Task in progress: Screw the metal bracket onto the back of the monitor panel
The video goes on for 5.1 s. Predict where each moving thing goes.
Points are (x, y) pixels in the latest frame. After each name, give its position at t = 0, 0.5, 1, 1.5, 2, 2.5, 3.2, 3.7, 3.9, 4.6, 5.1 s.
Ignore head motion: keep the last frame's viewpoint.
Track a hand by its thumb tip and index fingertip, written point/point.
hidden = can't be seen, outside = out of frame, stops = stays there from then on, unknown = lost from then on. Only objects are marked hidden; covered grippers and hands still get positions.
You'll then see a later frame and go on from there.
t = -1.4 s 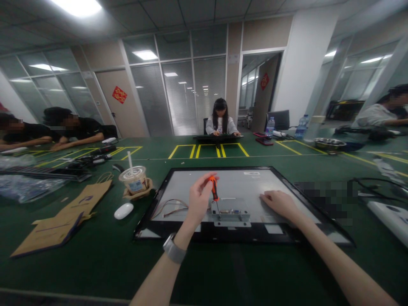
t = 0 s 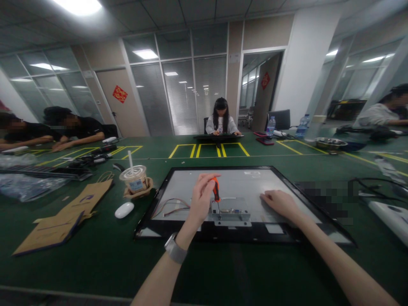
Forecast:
left hand: (214, 182)/(219, 178) (224, 188)/(226, 182) (220, 187)/(225, 180) (220, 188)/(223, 177) (223, 191)/(227, 178) (221, 190)/(226, 178) (221, 186)/(223, 181) (217, 184)/(222, 177) (211, 182)/(219, 174) (220, 185)/(222, 178) (214, 184)/(222, 177)

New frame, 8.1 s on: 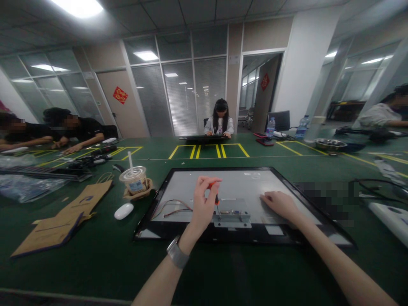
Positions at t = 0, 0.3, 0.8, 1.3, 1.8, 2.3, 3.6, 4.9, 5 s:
left hand: (217, 185)/(220, 182) (213, 183)/(218, 183) (216, 184)/(220, 182) (212, 182)/(219, 177) (214, 183)/(220, 176) (208, 183)/(217, 177) stops

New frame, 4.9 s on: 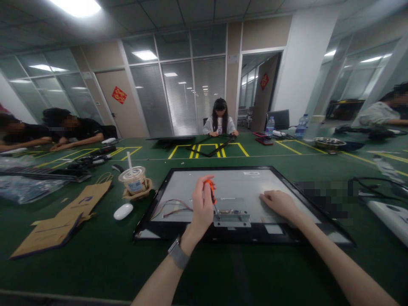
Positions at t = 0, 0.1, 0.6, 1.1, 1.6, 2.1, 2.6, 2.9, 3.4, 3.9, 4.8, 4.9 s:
left hand: (207, 184)/(214, 179) (209, 184)/(216, 181) (208, 184)/(215, 181) (210, 183)/(213, 179) (215, 185)/(215, 182) stops

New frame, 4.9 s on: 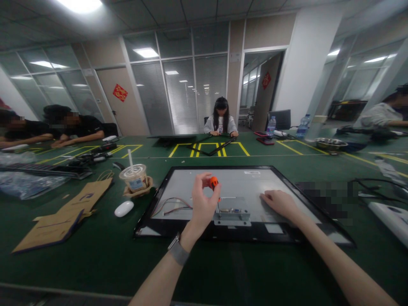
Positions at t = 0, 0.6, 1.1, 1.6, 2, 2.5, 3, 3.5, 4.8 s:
left hand: (218, 185)/(213, 177) (216, 184)/(216, 183) (215, 181)/(215, 180) (205, 179)/(213, 180) (206, 179)/(213, 181) (211, 179)/(218, 177) (215, 182)/(216, 182) (211, 179)/(215, 181) (217, 183)/(220, 180)

